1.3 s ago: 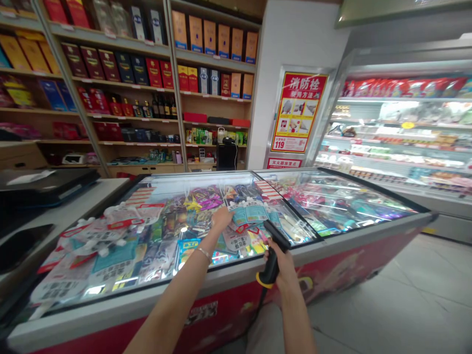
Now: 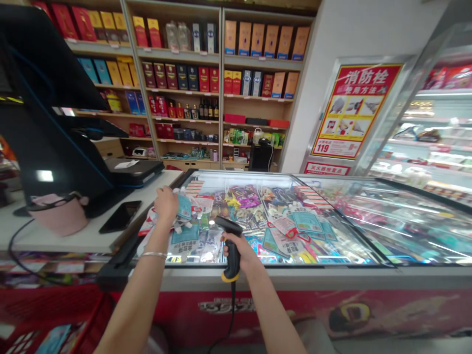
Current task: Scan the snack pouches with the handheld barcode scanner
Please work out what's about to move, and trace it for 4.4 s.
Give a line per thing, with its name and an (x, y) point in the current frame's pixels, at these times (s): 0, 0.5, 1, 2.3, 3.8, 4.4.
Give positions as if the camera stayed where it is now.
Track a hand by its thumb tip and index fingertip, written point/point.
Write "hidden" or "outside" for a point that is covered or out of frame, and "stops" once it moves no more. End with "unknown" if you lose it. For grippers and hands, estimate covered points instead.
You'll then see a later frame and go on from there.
black handheld barcode scanner: (232, 246) (247, 244) (339, 261) (283, 244) (328, 257) (334, 265)
teal snack pouch: (181, 206) (185, 207) (206, 211) stops
red and white snack pouch: (284, 226) (284, 226) (286, 221) (248, 192) (217, 232) (217, 232)
red and white snack pouch: (289, 244) (289, 244) (289, 244) hidden (285, 237) (293, 225)
left hand: (178, 192)/(176, 189) (208, 206)/(206, 207) (287, 224)/(283, 231) (241, 196)/(237, 197) (275, 231)/(265, 228) (283, 209)/(280, 216)
right hand: (223, 235)/(225, 236) (241, 232)/(243, 233) (331, 245)/(331, 246) (273, 231)/(277, 235) (319, 241)/(320, 242) (324, 248)/(322, 253)

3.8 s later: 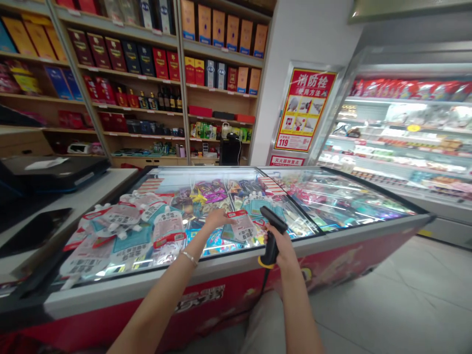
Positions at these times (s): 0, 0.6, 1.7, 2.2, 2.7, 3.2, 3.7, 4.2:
black handheld barcode scanner: (271, 236) (275, 242) (222, 236) (192, 238) (251, 234) (274, 242) (275, 244) (234, 238)
red and white snack pouch: (241, 225) (244, 213) (173, 204) (140, 205) (139, 220) stops
teal snack pouch: hidden hidden (232, 230) (232, 230) (232, 230) (233, 204) (240, 194) (196, 196)
left hand: (234, 221)/(224, 220) (237, 200)/(235, 206) (160, 187)/(161, 193) (152, 215)/(155, 212) (232, 221)/(223, 211) (236, 194)/(235, 198) (234, 182)/(234, 184) (195, 182)/(196, 185)
right hand: (265, 224)/(267, 224) (267, 229)/(267, 234) (214, 224)/(217, 227) (185, 227)/(187, 230) (248, 224)/(251, 225) (266, 231)/(267, 235) (266, 234)/(268, 240) (226, 227)/(228, 229)

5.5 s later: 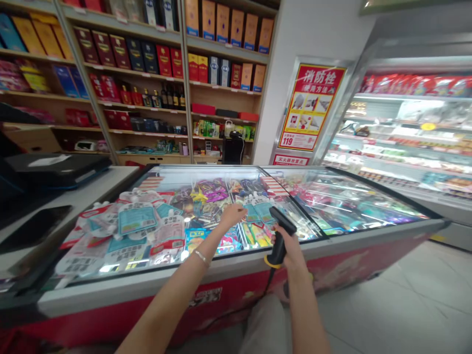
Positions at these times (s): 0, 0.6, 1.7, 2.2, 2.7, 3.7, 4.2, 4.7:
black handheld barcode scanner: (280, 236) (299, 245) (209, 235) (198, 236) (286, 240) (281, 247) (270, 243) (198, 232)
teal snack pouch: (254, 211) (263, 201) (151, 207) (154, 216) (158, 217) stops
teal snack pouch: hidden hidden (249, 213) (249, 213) (254, 212) (252, 197) (234, 196) (136, 206)
left hand: (246, 210)/(245, 217) (259, 199)/(257, 205) (145, 202)/(145, 201) (154, 220)/(160, 215) (250, 212)/(240, 214) (244, 194)/(245, 198) (223, 188)/(223, 194) (126, 195)/(129, 199)
right hand: (273, 224)/(276, 226) (291, 233)/(292, 238) (201, 224)/(204, 225) (194, 224)/(195, 226) (279, 226)/(282, 228) (274, 233)/(275, 240) (262, 231)/(263, 234) (190, 222)/(193, 223)

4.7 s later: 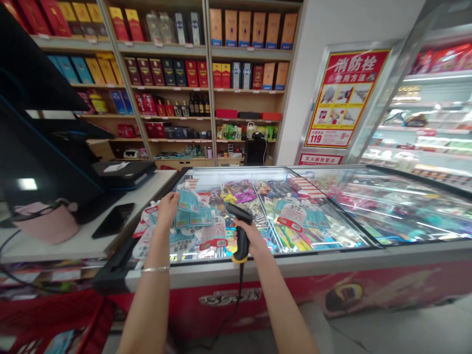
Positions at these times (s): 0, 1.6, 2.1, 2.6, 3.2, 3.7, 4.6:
black handheld barcode scanner: (241, 230) (335, 250) (325, 251) (302, 238) (238, 234) (270, 237) (335, 242)
red and white snack pouch: (292, 216) (289, 210) (279, 195) (257, 192) (194, 208) (198, 208) (206, 212)
left hand: (178, 195)/(179, 198) (292, 204)/(289, 208) (278, 187)/(278, 188) (259, 181)/(258, 182) (194, 213)/(197, 203) (204, 209)/(201, 205) unknown
right hand: (234, 221)/(236, 222) (330, 233)/(327, 237) (316, 234)/(315, 239) (295, 225)/(295, 227) (234, 221)/(235, 224) unknown

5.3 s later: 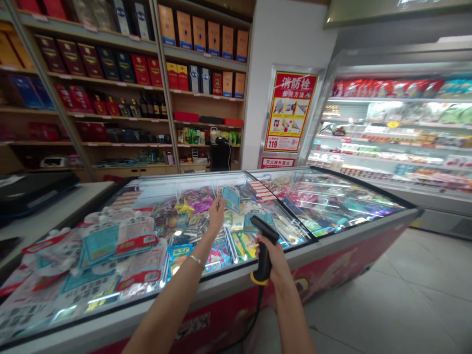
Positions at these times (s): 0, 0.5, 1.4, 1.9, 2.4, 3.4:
black handheld barcode scanner: (264, 248) (197, 243) (237, 236) (286, 247) (279, 250) (202, 250)
teal snack pouch: (231, 199) (128, 211) (111, 228) stops
teal snack pouch: (251, 223) (251, 223) (256, 222) (258, 221) (247, 216) (150, 206)
left hand: (224, 198)/(225, 194) (119, 207)/(119, 201) (174, 216)/(169, 212) (261, 222)/(244, 207) (240, 204)/(233, 204) (151, 190)/(150, 194)
right hand: (257, 234)/(259, 237) (190, 234)/(194, 234) (229, 228)/(235, 228) (282, 235)/(284, 237) (272, 237)/(273, 240) (190, 241)/(194, 247)

